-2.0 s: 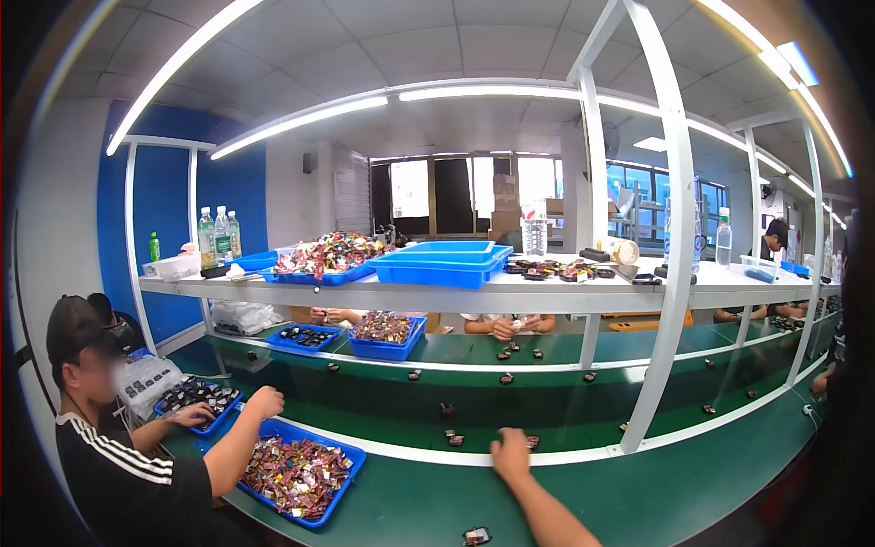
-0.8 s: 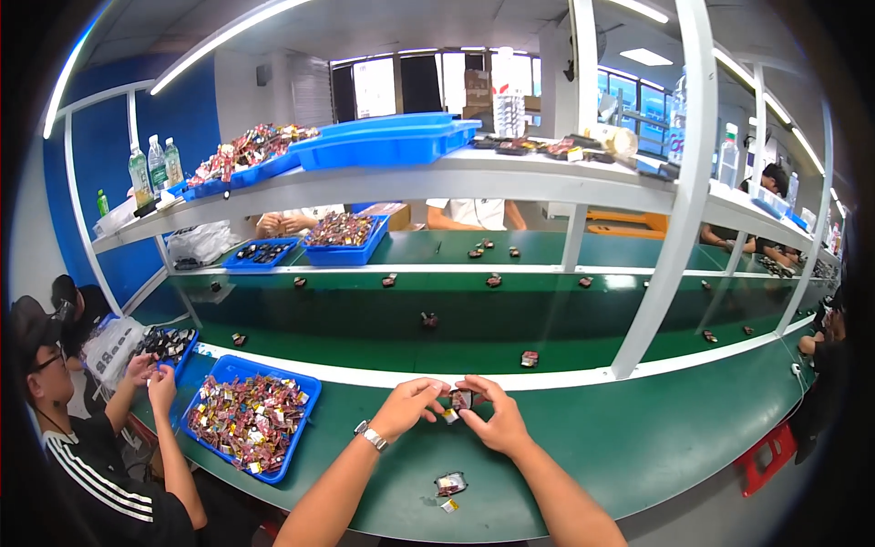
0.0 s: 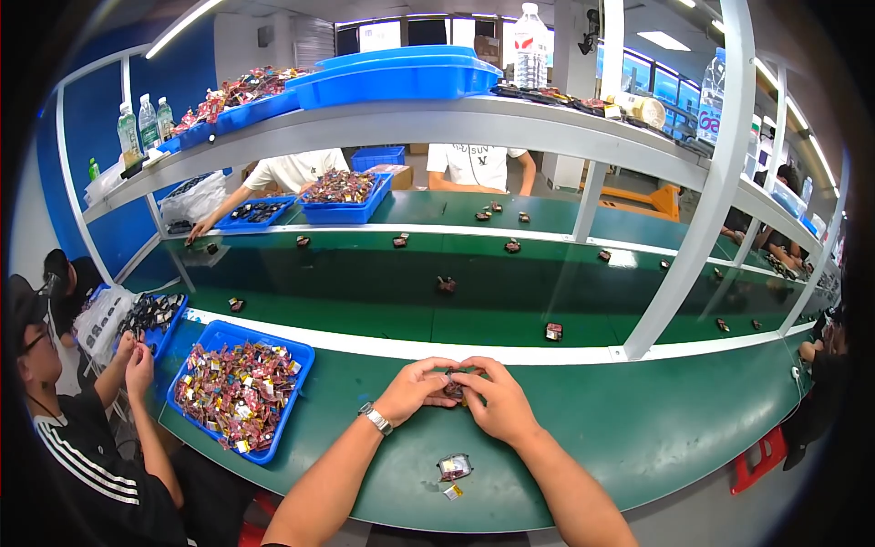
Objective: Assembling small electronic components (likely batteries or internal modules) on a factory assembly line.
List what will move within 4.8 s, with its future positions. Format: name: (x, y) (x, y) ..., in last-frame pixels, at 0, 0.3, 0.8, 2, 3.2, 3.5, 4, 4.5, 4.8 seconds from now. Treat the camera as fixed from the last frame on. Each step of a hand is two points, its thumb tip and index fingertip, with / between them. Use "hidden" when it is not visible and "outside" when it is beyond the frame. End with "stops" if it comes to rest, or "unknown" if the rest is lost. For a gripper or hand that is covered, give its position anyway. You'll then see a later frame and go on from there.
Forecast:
right hand: (467, 393)/(457, 377) (466, 394)/(461, 383) (465, 392)/(463, 387) (454, 395)/(450, 385) (449, 393)/(444, 380) (459, 384)/(457, 375) stops

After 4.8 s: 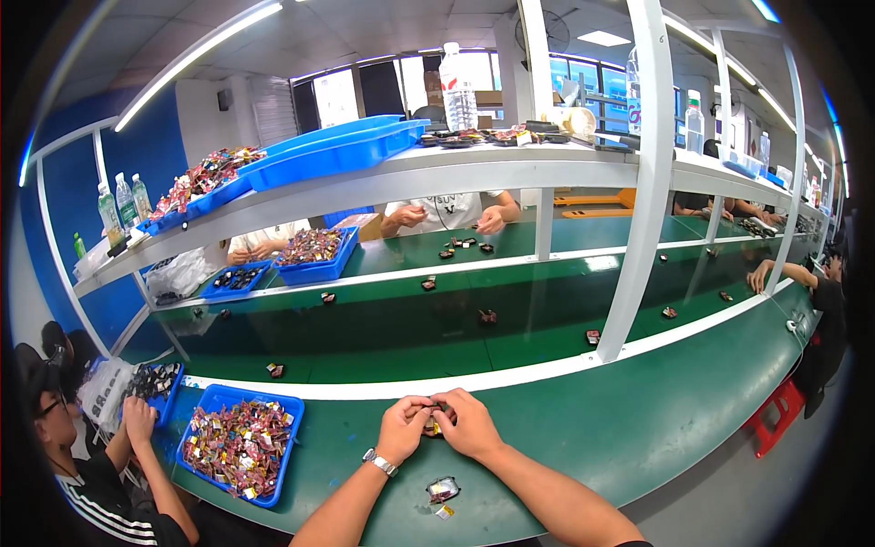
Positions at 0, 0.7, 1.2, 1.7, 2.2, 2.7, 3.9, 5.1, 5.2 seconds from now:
small black electronic module with battery: (436, 418) (488, 351) stops
small black electronic module with battery: (488, 317) (496, 316) (482, 330) (394, 442) (406, 420) (411, 412) (417, 416) (425, 406) (426, 407)
right hand: (438, 412)/(436, 402) (505, 329)/(514, 310) (492, 342)/(504, 315) (439, 440)/(428, 392) (438, 420)/(432, 409) (443, 422)/(442, 413) (438, 423)/(435, 416) (432, 422)/(423, 411) (432, 422)/(422, 411)

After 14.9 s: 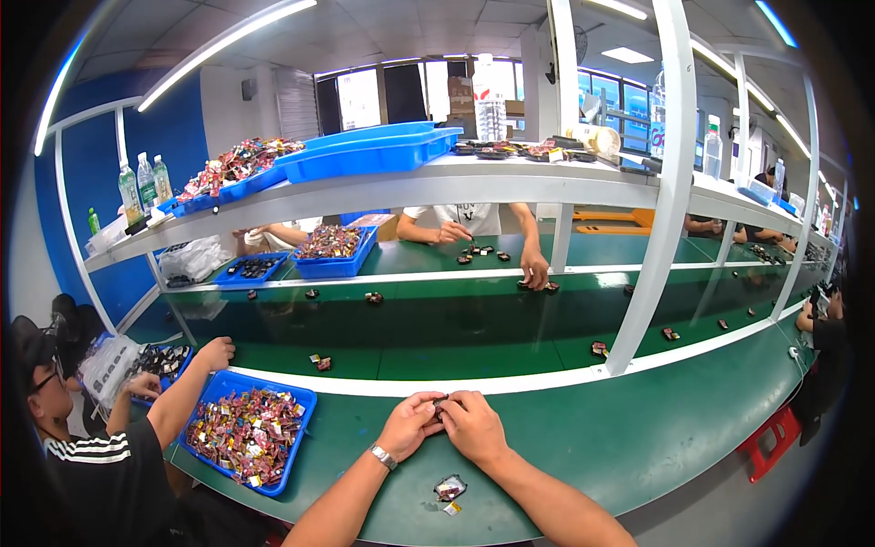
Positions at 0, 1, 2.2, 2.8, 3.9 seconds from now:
small black electronic module with battery: (440, 409) (444, 413) (505, 378) (537, 385) (537, 385)
left hand: (434, 406)/(440, 396) (431, 407)/(438, 397) (399, 392)/(398, 396) (304, 354)/(315, 357) (315, 337)/(311, 342)
right hand: (446, 414)/(444, 406) (446, 412)/(441, 406) (505, 367)/(510, 357) (622, 308)/(620, 314) (521, 327)/(518, 334)

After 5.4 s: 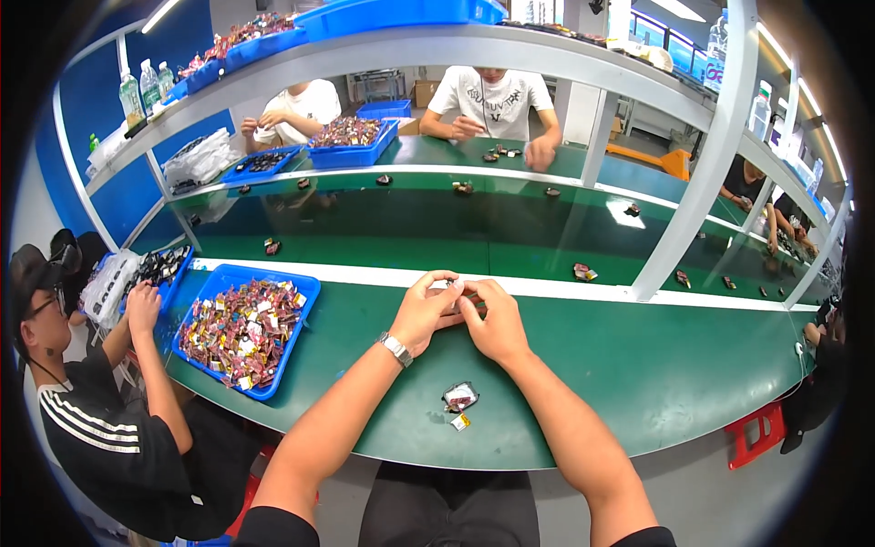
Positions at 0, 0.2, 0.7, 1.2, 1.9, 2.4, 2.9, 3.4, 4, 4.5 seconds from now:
left hand: (458, 284)/(459, 281) (461, 284)/(465, 290) (461, 281)/(462, 297) (457, 289)/(468, 282) (460, 293)/(468, 285) (457, 295)/(464, 285) (459, 298)/(467, 291) (463, 305)/(471, 291) (462, 304)/(467, 292) (457, 298)/(464, 286)
right hand: (465, 300)/(464, 286) (483, 290)/(478, 285) (475, 295)/(473, 286) (479, 297)/(483, 277) (473, 304)/(473, 295) (475, 306)/(472, 297) (475, 310)/(473, 302) stops

